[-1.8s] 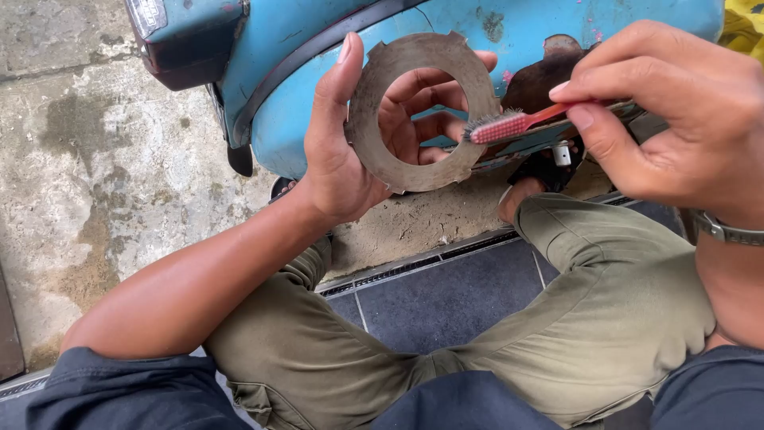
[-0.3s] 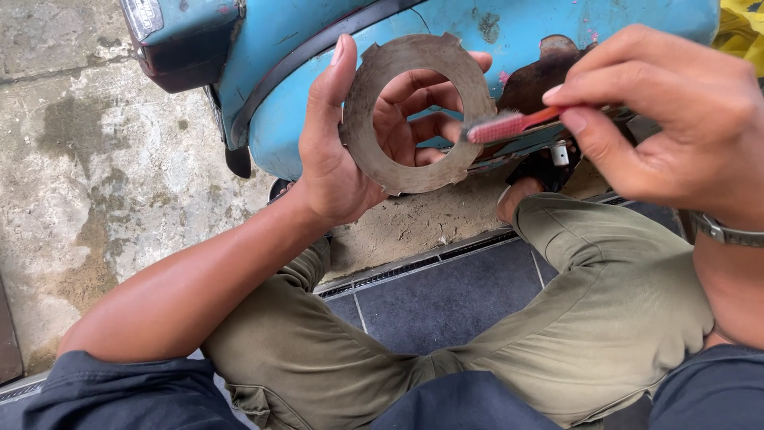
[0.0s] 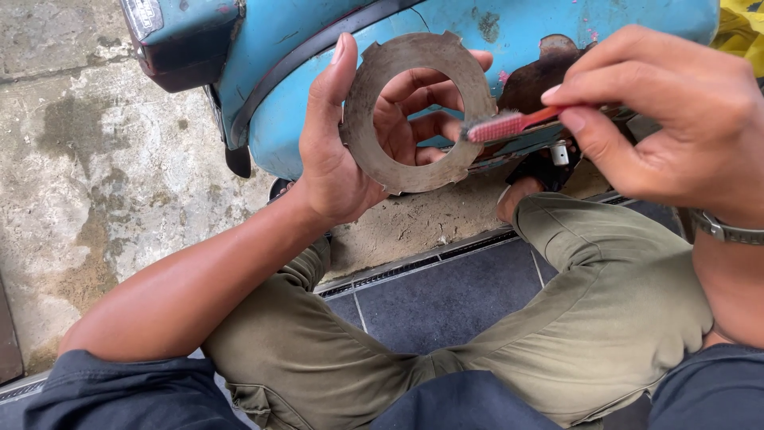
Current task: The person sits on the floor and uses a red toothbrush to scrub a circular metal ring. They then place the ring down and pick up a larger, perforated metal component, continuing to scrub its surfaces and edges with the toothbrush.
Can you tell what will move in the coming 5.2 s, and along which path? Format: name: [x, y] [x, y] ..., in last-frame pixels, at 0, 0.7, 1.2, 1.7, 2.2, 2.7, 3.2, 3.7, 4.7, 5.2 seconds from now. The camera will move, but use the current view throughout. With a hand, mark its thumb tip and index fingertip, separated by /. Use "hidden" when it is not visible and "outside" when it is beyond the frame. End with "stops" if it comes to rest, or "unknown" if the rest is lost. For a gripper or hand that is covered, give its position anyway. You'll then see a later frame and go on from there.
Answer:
notched metal ring: [418, 112] [417, 112] [419, 108] [420, 102] [420, 105] [425, 99] stops
red toothbrush: [541, 116] [523, 139] [548, 106] [528, 127] [520, 129] [537, 103] [544, 92] [535, 109] [515, 139] [520, 132]
left hand: [336, 46]/[476, 60] [334, 44]/[477, 60] [335, 43]/[478, 51] [333, 41]/[480, 40] [337, 46]/[470, 45] [338, 44]/[461, 42] [328, 43]/[459, 39] stops
right hand: [566, 119]/[554, 102] [555, 138]/[537, 120] [576, 106]/[575, 84] [561, 120]/[552, 107] [552, 124]/[536, 109] [567, 99]/[556, 83] [580, 85]/[570, 67] [570, 104]/[554, 87] [551, 135]/[531, 125] [559, 128]/[535, 113]

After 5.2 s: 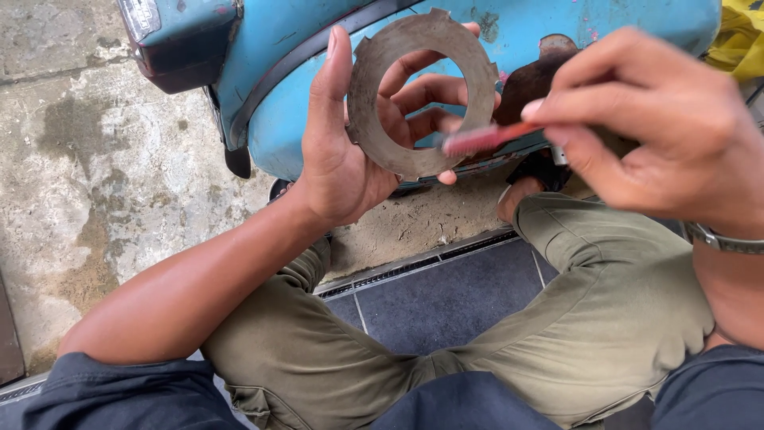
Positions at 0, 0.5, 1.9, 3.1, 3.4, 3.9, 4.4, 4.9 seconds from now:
red toothbrush: [521, 129] [535, 108] [532, 117] [538, 106] [536, 108] [519, 135] [521, 120] [533, 102]
right hand: [561, 125]/[536, 110] [569, 106]/[555, 88] [561, 119]/[544, 101] [568, 111]/[554, 91] [566, 112]/[549, 93] [554, 133]/[529, 122] [554, 122]/[532, 109] [562, 102]/[546, 89]

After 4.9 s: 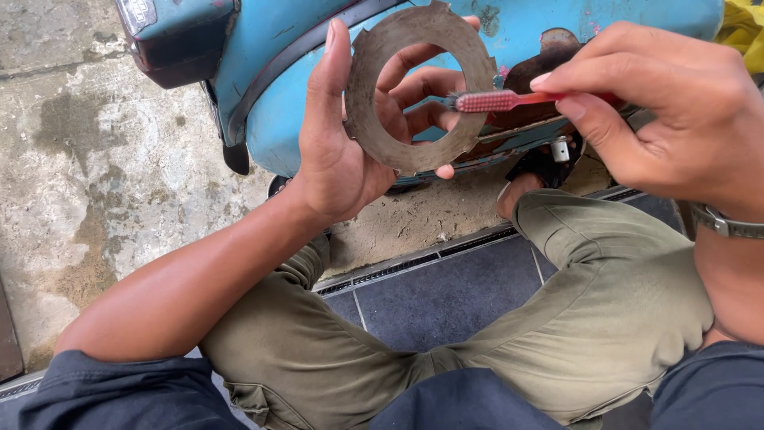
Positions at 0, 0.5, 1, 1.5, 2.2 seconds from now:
red toothbrush: [536, 98] [523, 122] [515, 137] [537, 100] [518, 134]
right hand: [565, 98]/[549, 85] [562, 125]/[535, 109] [554, 138]/[526, 126] [566, 101]/[548, 86] [554, 137]/[527, 121]

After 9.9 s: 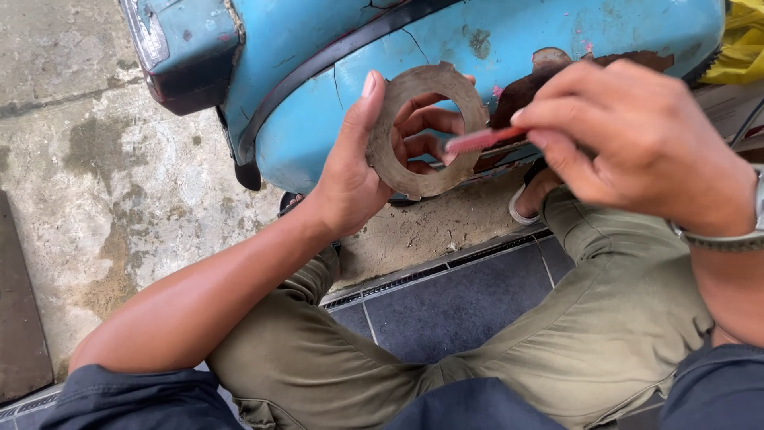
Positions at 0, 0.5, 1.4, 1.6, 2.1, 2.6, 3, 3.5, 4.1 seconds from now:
notched metal ring: [429, 131] [426, 133] [428, 154] [429, 155] [436, 159] stops
red toothbrush: [512, 131] [522, 124] [536, 112] [537, 115] [528, 132] [545, 104] [531, 125] [534, 120] [537, 118]
left hand: [367, 77]/[462, 86] [371, 83]/[458, 94] [371, 97]/[483, 115] [376, 104]/[481, 118] [390, 113]/[481, 126] [392, 114]/[478, 156] [379, 106]/[485, 126] [388, 111]/[476, 129] [389, 114]/[479, 144]
right hand: [547, 127]/[529, 115] [552, 121]/[536, 111] [558, 106]/[547, 99] [559, 108]/[550, 104] [557, 112]/[543, 113] [560, 98]/[553, 98] [557, 106]/[545, 107] stops

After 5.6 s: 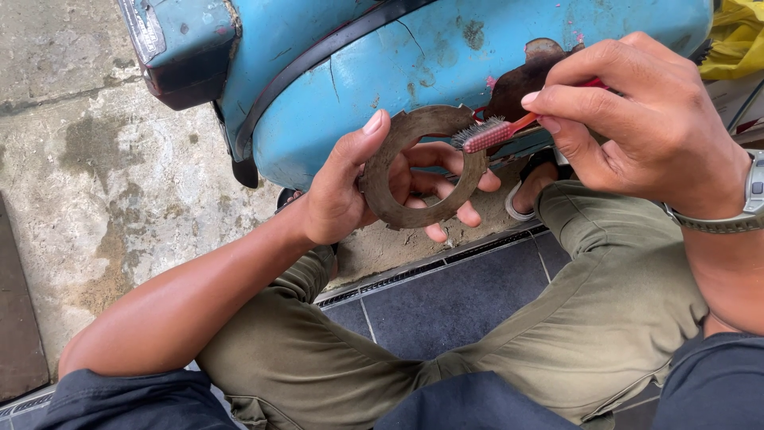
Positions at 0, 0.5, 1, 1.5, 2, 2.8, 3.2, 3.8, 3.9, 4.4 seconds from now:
notched metal ring: [424, 167] [424, 166] [425, 168] [425, 168] [427, 169] [432, 173] [438, 170] [440, 166] [439, 165] [439, 154]
red toothbrush: [529, 118] [530, 114] [523, 125] [531, 118] [529, 120] [524, 126] [516, 120] [530, 101] [537, 88] [538, 79]
left hand: [376, 115]/[470, 145] [374, 114]/[471, 148] [379, 114]/[475, 135] [380, 117]/[471, 148] [382, 118]/[476, 132] [389, 123]/[480, 141] [394, 133]/[481, 124] [388, 111]/[492, 132] [385, 108]/[493, 129] [378, 101]/[491, 113]
right hand: [551, 106]/[535, 106] [552, 104]/[535, 103] [550, 111]/[531, 109] [555, 104]/[539, 104] [554, 106]/[535, 108] [554, 106]/[535, 107] [549, 100]/[530, 101] [553, 82]/[536, 82] [554, 73]/[541, 73] [555, 54]/[541, 63]

